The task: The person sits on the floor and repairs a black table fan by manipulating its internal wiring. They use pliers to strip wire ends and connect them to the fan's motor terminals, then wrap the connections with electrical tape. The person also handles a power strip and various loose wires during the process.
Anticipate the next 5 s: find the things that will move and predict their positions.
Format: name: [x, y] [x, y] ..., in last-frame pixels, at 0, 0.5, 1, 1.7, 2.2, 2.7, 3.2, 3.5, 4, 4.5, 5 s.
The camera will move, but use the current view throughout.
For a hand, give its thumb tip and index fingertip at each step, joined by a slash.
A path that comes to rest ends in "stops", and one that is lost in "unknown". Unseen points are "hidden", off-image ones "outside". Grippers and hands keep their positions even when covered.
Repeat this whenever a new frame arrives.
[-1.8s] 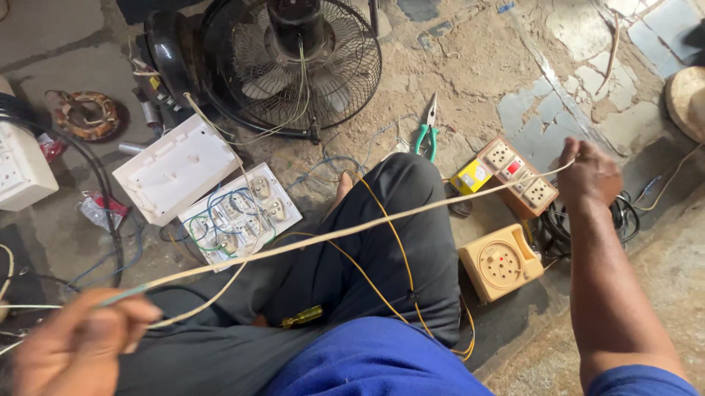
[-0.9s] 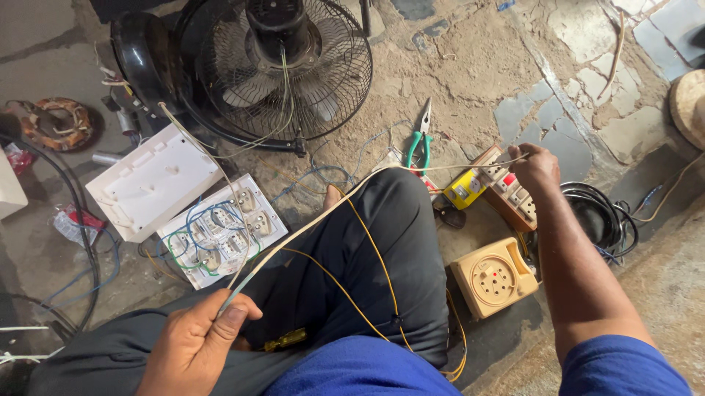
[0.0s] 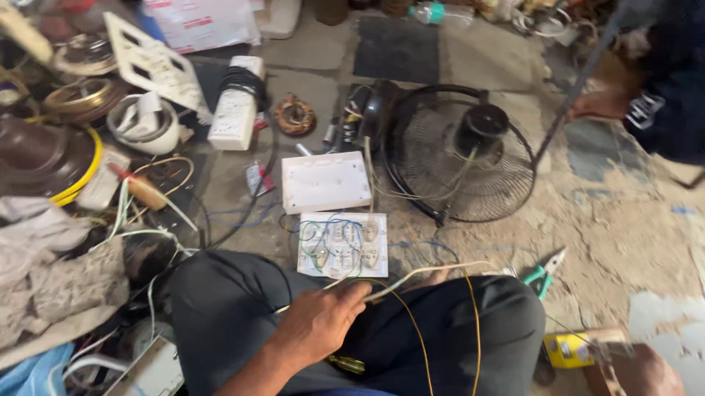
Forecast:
black table fan: [446, 152] [446, 152] [446, 152] [446, 152] [440, 154] [447, 152] [464, 152] [474, 148] [459, 141] [449, 165] [460, 178]
white power cord: [391, 288] [303, 305] [302, 305] [379, 323] [374, 276] [374, 276] [374, 276] [409, 289] [415, 301] [382, 339] [382, 339]
push-button switch assembly: [351, 119] [351, 119] [351, 119] [351, 119] [351, 119] [351, 119] [351, 119] [351, 119] [385, 145] [431, 230] [463, 207]
black electrical tape roll: hidden hidden hidden hidden [409, 253] [435, 238] hidden hidden hidden hidden hidden
left hand: [365, 312]/[363, 294] [349, 345]/[351, 343] [351, 357]/[364, 337] [357, 255]/[367, 248] [360, 156]/[348, 146] [376, 168]/[365, 160] [394, 199]/[391, 182] [416, 208]/[423, 204] [408, 197]/[411, 194] [394, 189]/[409, 189] [416, 186]/[422, 189]
right hand: [606, 341]/[618, 336] [599, 328]/[605, 327] [591, 337]/[596, 336] [400, 241]/[400, 234] [399, 220]/[397, 231] [439, 213]/[432, 218] [423, 217]/[443, 227] [404, 173]/[436, 153] [432, 149]/[452, 146] [482, 190]/[487, 181] [582, 289]/[588, 285]

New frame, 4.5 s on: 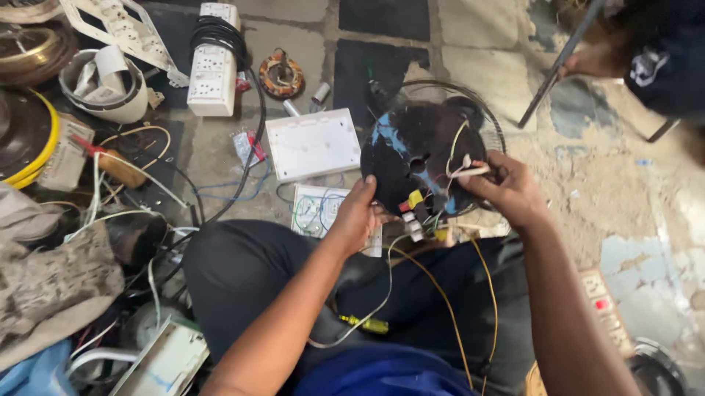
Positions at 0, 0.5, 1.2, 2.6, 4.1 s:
black table fan: [430, 152] [431, 160] [457, 161] [461, 187] [492, 204]
push-button switch assembly: [415, 220] [476, 212] [532, 203] [527, 256] [499, 268]
left hand: [373, 177]/[388, 177] [398, 176]/[404, 178] [447, 174]/[453, 170] [456, 254]/[451, 242] [513, 197]/[534, 191]
right hand: [465, 178]/[468, 167] [555, 268]/[560, 264] [498, 337]/[492, 323] [500, 259]/[533, 236] [547, 286]/[567, 270]

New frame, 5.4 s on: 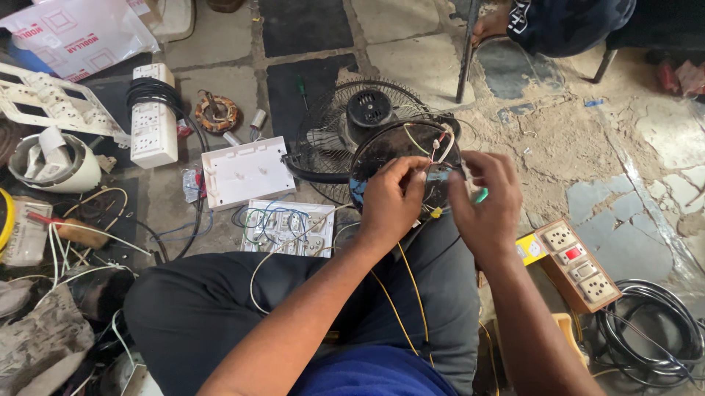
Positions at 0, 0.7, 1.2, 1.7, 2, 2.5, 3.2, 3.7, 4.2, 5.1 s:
left hand: [421, 173]/[425, 163] [435, 163]/[436, 153] [430, 163]/[431, 156] [427, 168]/[427, 161] [429, 174]/[430, 166] [413, 167]/[417, 162] [426, 161]/[425, 156] [433, 169]/[429, 164] [425, 170]/[422, 166] [420, 184]/[423, 177]
right hand: [453, 176]/[466, 153] [451, 146]/[448, 154] [445, 154]/[451, 157] [443, 159]/[445, 159] [449, 166]/[448, 155] [449, 170]/[453, 154] [453, 176]/[451, 165] [458, 192]/[462, 167] [454, 194]/[462, 176] [466, 186]/[468, 171]

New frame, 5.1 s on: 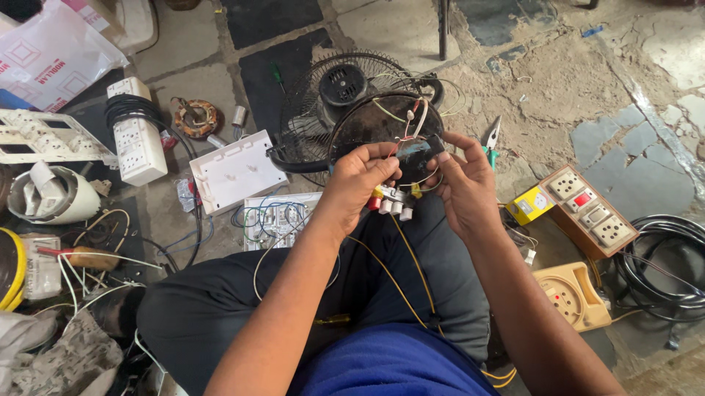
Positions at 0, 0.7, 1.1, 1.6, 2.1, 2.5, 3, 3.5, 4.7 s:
push-button switch assembly: [392, 201] [398, 196] [398, 196] [398, 196] [398, 196] [398, 196] [398, 196] [398, 196] [394, 223]
left hand: [393, 160]/[396, 152] [407, 127]/[404, 120] [401, 132]/[402, 126] [397, 134]/[396, 129] [387, 133]/[385, 126] [391, 136]/[394, 131] [389, 136]/[391, 134] [391, 136]/[391, 136] [385, 208]/[372, 179]
right hand: [442, 155]/[443, 137] [427, 182]/[429, 168] [413, 139]/[424, 122] [416, 124]/[422, 139] [453, 127]/[439, 140] [465, 138]/[461, 131] [403, 126]/[404, 139] [407, 129]/[410, 145] [444, 246]/[456, 257]

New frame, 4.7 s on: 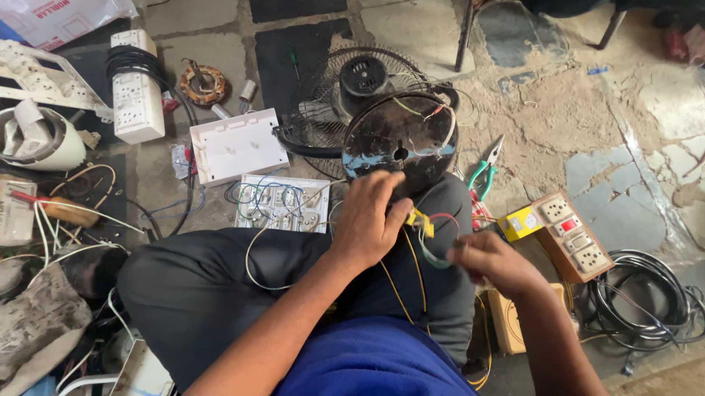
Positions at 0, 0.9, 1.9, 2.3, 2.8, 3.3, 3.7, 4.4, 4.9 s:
push-button switch assembly: [419, 222] [519, 237] [520, 201] stops
left hand: [409, 206]/[400, 177] [431, 209]/[428, 193] [417, 170]/[416, 168] [420, 160]/[422, 160] [438, 176]/[437, 168] [413, 177]/[414, 165] [430, 168]/[428, 161] [421, 157]/[420, 152] [434, 147]/[434, 142]
right hand: [453, 254]/[462, 267] [533, 223]/[526, 227] [440, 169]/[447, 154] [445, 175]/[441, 177] [438, 187]/[432, 175] [434, 163]/[432, 154] [450, 156]/[451, 153] [446, 138]/[447, 122] [457, 139]/[458, 135]

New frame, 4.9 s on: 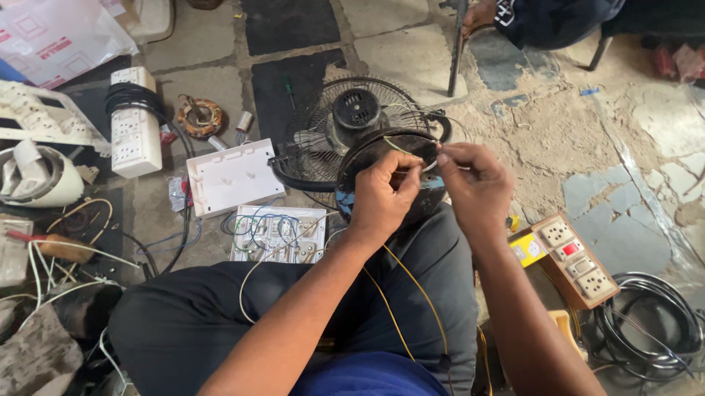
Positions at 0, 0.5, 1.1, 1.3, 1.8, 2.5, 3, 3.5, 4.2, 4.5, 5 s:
left hand: [422, 169]/[421, 164] [433, 167]/[432, 159] [418, 158]/[425, 149] [413, 155]/[417, 148] [416, 160]/[417, 154] [415, 165]/[418, 160] [410, 159]/[415, 149] [413, 168]/[425, 152] [424, 195]/[427, 187] [425, 197]/[425, 191] [419, 198]/[422, 191]
right hand: [444, 159]/[445, 155] [451, 166]/[455, 162] [440, 154]/[443, 153] [432, 155]/[437, 153] [433, 173]/[433, 168] [430, 170]/[431, 160] [439, 166]/[436, 161] [441, 170]/[439, 167] [474, 129]/[469, 133] [474, 135]/[466, 134] [445, 157]/[444, 152]

